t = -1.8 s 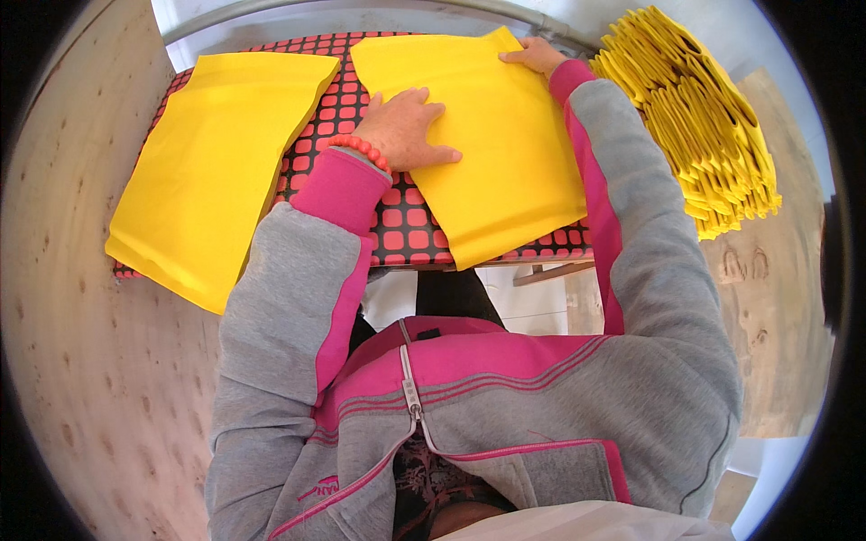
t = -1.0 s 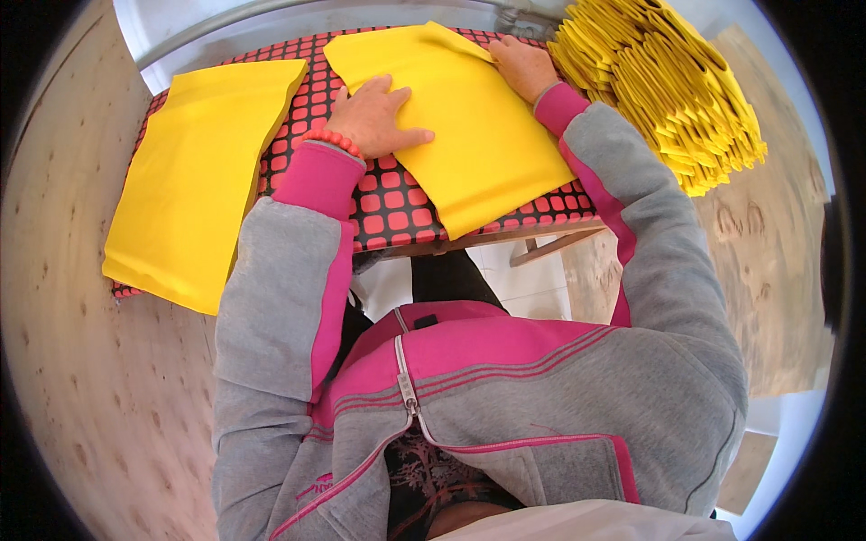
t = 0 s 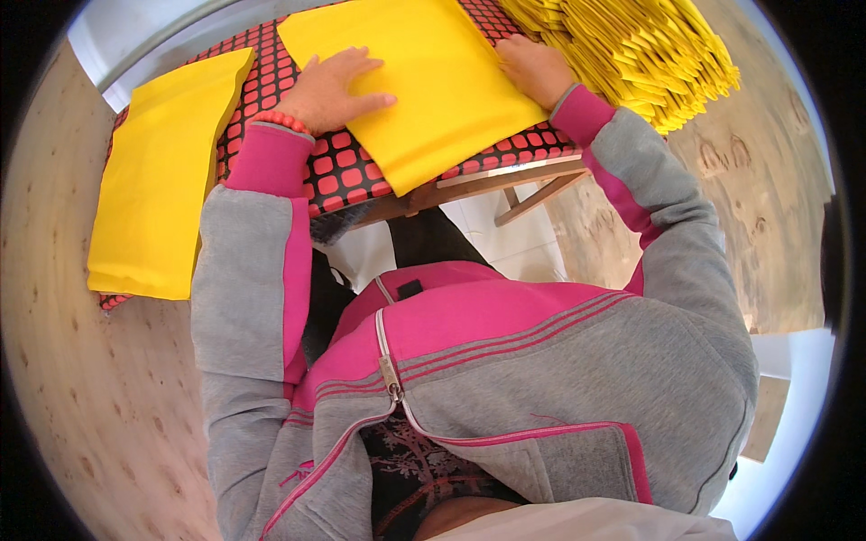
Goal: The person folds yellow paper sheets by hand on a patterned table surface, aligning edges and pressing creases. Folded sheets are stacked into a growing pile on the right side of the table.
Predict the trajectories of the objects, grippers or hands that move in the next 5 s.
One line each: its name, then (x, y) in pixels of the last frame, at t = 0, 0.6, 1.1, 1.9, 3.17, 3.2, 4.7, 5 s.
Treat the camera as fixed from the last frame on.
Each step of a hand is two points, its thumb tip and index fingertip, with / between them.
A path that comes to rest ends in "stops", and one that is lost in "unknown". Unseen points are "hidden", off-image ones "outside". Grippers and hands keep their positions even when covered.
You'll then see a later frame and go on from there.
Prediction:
yellow paper sheet: (413, 74) (420, 80) (421, 77) (416, 77) (414, 109) (416, 110) (409, 81) (403, 77)
right hand: (500, 62)/(504, 52) (528, 79)/(529, 86) (498, 38)/(498, 52) (457, 27)/(459, 33) (473, 196)/(452, 201) (470, 214)/(452, 209) (534, 91)/(524, 81) (523, 75)/(516, 71)

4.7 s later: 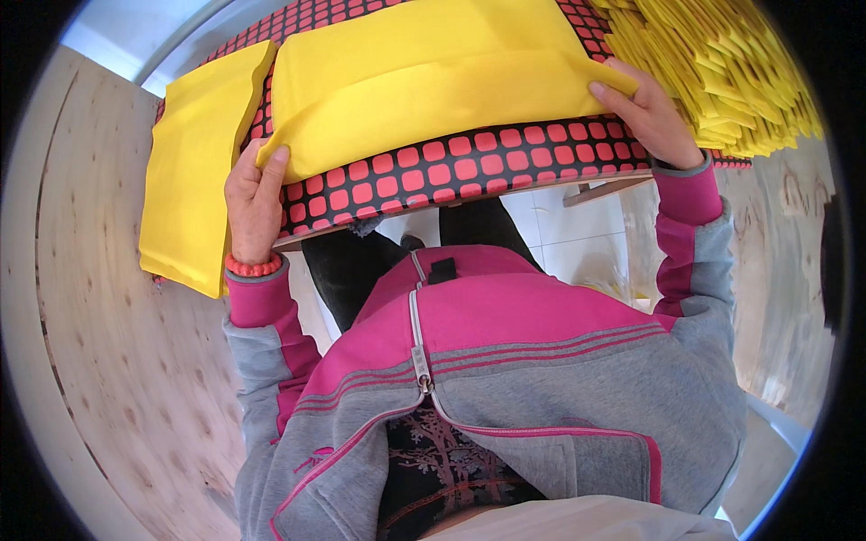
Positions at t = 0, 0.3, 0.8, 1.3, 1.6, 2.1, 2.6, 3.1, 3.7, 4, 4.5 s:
yellow paper sheet: (433, 74) (429, 68) (425, 79) (420, 80) (422, 80) (414, 83) (413, 83) (424, 85) (433, 79) (433, 82) (414, 84)
left hand: (281, 149)/(287, 146) (279, 135)/(278, 132) (284, 139)/(271, 122) (284, 150)/(265, 120) (284, 154)/(264, 119) (282, 159)/(260, 127) (453, 131)/(423, 75) (440, 147)/(408, 85) (436, 150)/(409, 87) (436, 150)/(411, 87) (463, 204)/(439, 121)
right hand: (595, 87)/(586, 71) (581, 65)/(575, 57) (572, 69)/(579, 54) (571, 67)/(581, 44) (573, 65)/(584, 46) (576, 70)/(582, 48) (580, 69)/(584, 48) (568, 80)/(570, 60) (473, 165)/(497, 97) (542, 154)/(585, 98) (549, 148)/(584, 95)

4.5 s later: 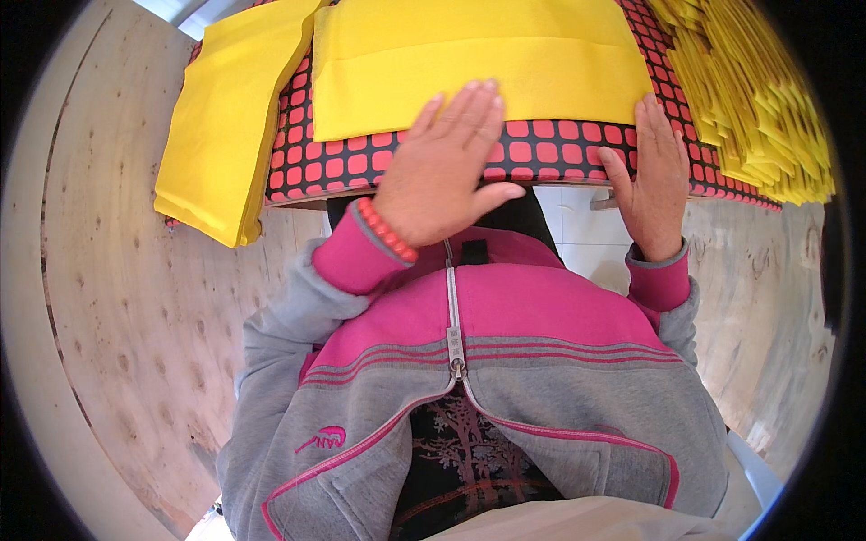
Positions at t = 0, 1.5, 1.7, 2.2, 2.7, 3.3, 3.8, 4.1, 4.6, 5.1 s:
yellow paper sheet: (476, 57) (474, 50) (471, 47) (531, 78) (509, 118) (484, 172) (505, 96) (489, 103) (498, 88) (485, 72)
left hand: (508, 187)/(498, 99) (474, 114)/(489, 83) (468, 100)/(489, 81) (418, 82)/(432, 52) (461, 161)/(488, 153) (388, 167)/(418, 141) (416, 62)/(437, 30) (426, 175)/(415, 114) (352, 168)/(371, 138) (337, 137)/(342, 118)
right hand: (600, 148)/(642, 104) (565, 125)/(576, 70) (614, 109)/(603, 69) (584, 208)/(577, 188) (478, 266)/(483, 245) (558, 181)/(542, 152) (461, 167)/(457, 150) (474, 165)/(466, 145) (536, 142)/(529, 134) (647, 113)/(638, 90)

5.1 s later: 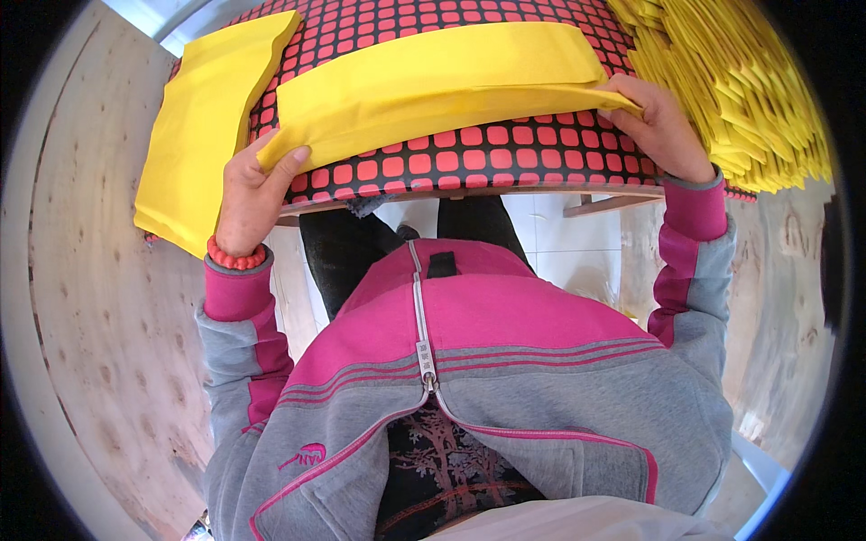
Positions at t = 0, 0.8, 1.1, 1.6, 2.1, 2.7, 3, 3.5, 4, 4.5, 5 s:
yellow paper sheet: (441, 84) (436, 75) (446, 74) (427, 81) (427, 79) (437, 83) (442, 74) (454, 75) stops
left hand: (302, 152)/(307, 134) (291, 124)/(286, 130) (285, 123)/(279, 120) (292, 129)/(269, 104) (297, 125)/(272, 96) (464, 105)/(437, 56) (457, 108)/(441, 59) stops
right hand: (606, 114)/(597, 92) (587, 71)/(597, 72) (584, 68)/(593, 54) (591, 67)/(593, 44) (592, 66)/(594, 43) (590, 68)/(594, 45) (587, 74)/(597, 41) (543, 123)/(569, 104) (533, 119)/(551, 90) (560, 102)/(588, 96) (505, 65)/(518, 49)

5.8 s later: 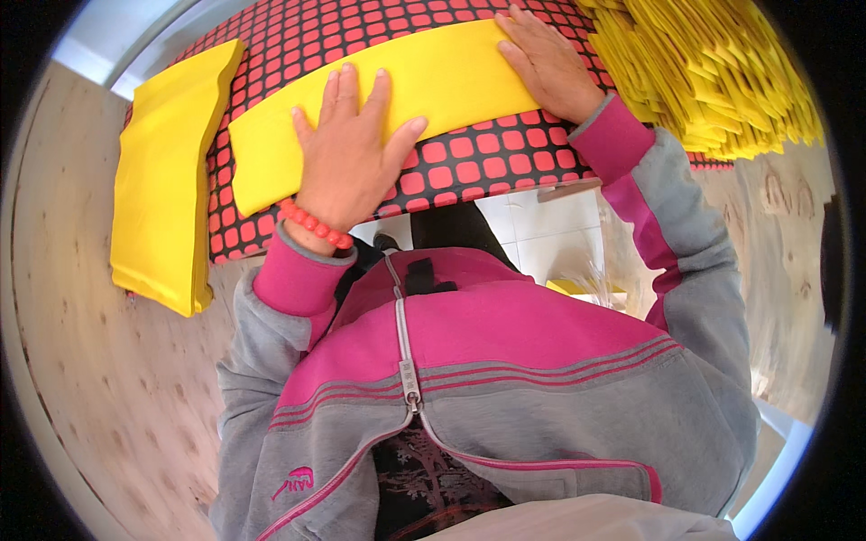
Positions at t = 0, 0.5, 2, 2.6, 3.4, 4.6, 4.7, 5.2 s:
yellow paper sheet: (395, 92) (384, 99) (394, 95) (407, 89) (410, 166) (318, 92) (326, 79) (337, 54)
left hand: (419, 126)/(383, 74) (450, 102)/(401, 49) (309, 133)/(276, 94) (296, 150)/(262, 110) (406, 221)/(452, 208) (284, 49)/(303, 32) (317, 90)/(321, 65) (316, 92)/(329, 68)
right hand: (512, 44)/(513, 18) (511, 45)/(505, 14) (501, 53)/(495, 20) (533, 61)/(529, 30) (541, 147)/(545, 133) outside outside outside

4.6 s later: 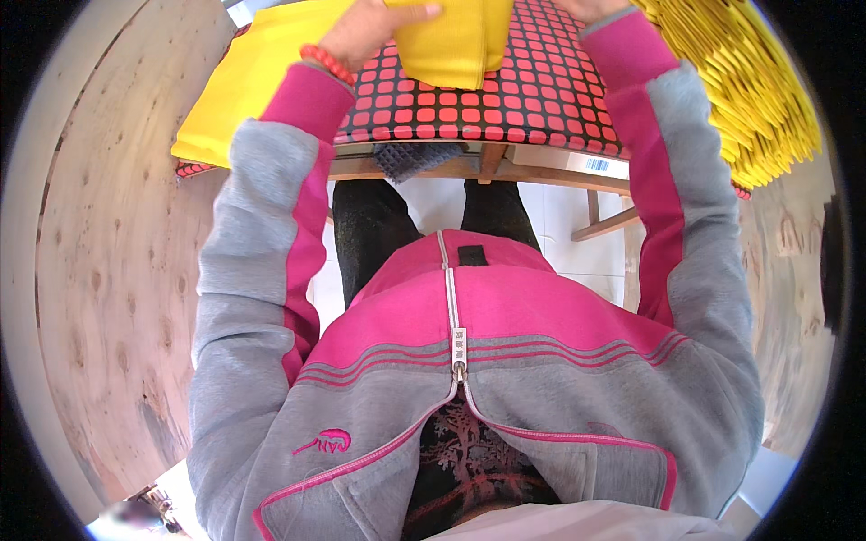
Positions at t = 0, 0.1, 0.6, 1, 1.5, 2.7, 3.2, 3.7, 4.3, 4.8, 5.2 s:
yellow paper sheet: (449, 27) (450, 28) (455, 22) (451, 52) (455, 49) (456, 65) (447, 81) (439, 95) (441, 84) (486, 97) (510, 97)
left hand: outside (438, 37)/(441, 27) (437, 37)/(445, 32) (414, 81)/(399, 71) (455, 106)/(454, 62) (438, 157)/(476, 104) (418, 193)/(443, 170) (348, 145)/(400, 155) (404, 149)/(416, 152) (496, 175)/(506, 167) (536, 185)/(536, 178)
right hand: outside outside outside (506, 33)/(492, 43) (476, 11)/(469, 2) outside outside outside (537, 22)/(516, 8) (514, 210)/(496, 180) (540, 170)/(544, 145)

